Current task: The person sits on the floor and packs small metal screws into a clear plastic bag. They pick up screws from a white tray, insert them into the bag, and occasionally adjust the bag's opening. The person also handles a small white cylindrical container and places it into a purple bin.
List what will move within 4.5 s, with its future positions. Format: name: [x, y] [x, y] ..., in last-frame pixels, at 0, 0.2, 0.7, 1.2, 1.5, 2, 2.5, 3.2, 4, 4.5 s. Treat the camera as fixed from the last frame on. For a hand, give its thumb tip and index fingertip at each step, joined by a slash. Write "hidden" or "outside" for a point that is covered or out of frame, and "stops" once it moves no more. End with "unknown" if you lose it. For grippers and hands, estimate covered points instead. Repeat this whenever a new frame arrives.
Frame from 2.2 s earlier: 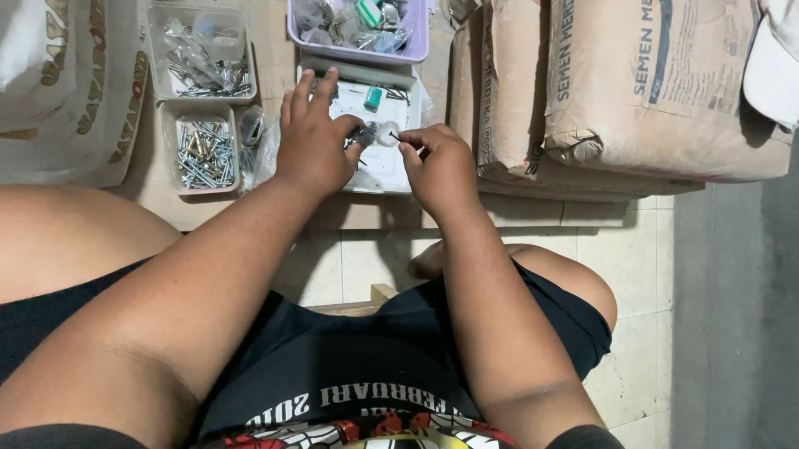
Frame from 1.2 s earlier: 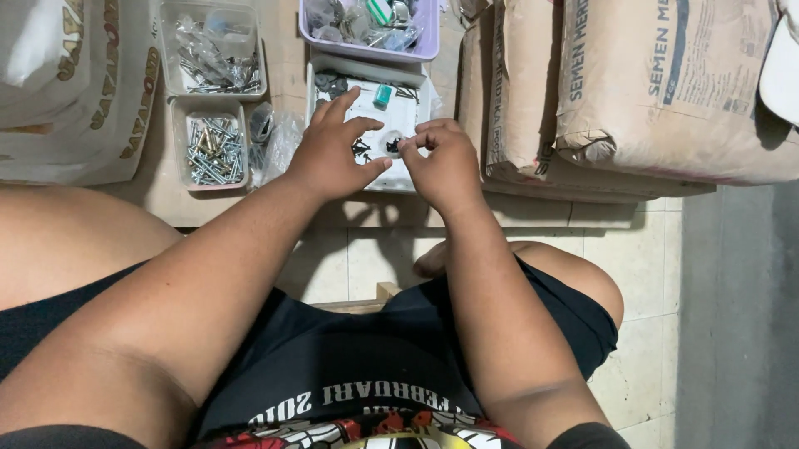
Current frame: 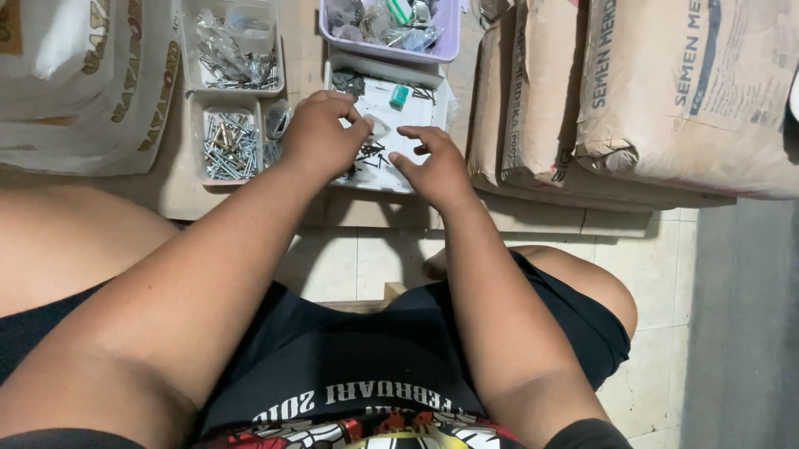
small clear plastic bag of screws: [372, 128] [381, 138] [365, 130] [330, 130] [328, 129] [344, 122] [370, 131] [381, 142] [340, 136] [346, 158]
small black screw: hidden hidden hidden hidden [385, 158] [388, 145] [400, 114] hidden hidden hidden
left hand: [364, 121]/[360, 129] [373, 129]/[370, 133] [357, 154]/[351, 121] [336, 148]/[333, 119] [333, 150]/[332, 118] [348, 139]/[342, 111] [374, 150]/[368, 120] [387, 161]/[386, 132] [342, 153]/[348, 115] [335, 173]/[354, 142]
right hand: [393, 156]/[400, 130] [365, 169]/[381, 139] [349, 155]/[362, 127] [385, 160]/[385, 146] [388, 164]/[392, 158] [389, 151]/[392, 149] [396, 119]/[406, 102] [393, 131]/[400, 122] [399, 132]/[405, 118] [385, 153]/[384, 144]

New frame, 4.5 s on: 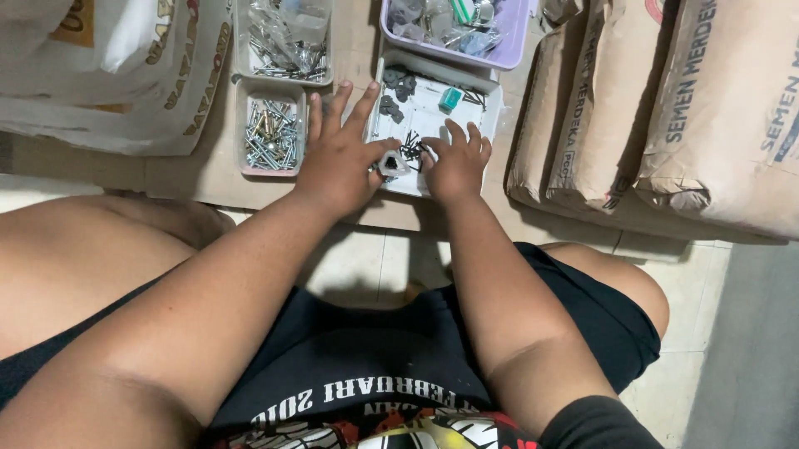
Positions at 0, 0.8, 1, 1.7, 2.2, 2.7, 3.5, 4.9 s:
small clear plastic bag of screws: [391, 163] [387, 152] [385, 148] [411, 141] [424, 151] [426, 157] [416, 162] [418, 159]
small black screw: hidden [420, 151] [421, 149] [445, 128] [448, 151] hidden hidden hidden
left hand: [378, 177]/[401, 147] [376, 168]/[387, 143] [373, 167]/[386, 140] [407, 155]/[406, 129] [417, 170]/[413, 139] [418, 175]/[416, 144] [413, 178]/[413, 146] [413, 163]/[408, 163]
right hand: [425, 155]/[424, 145] [426, 151]/[425, 146] [428, 150]/[427, 146] [461, 130]/[452, 116] [458, 159]/[465, 125] [460, 164]/[465, 132] [442, 170]/[443, 143] [435, 167]/[437, 147]

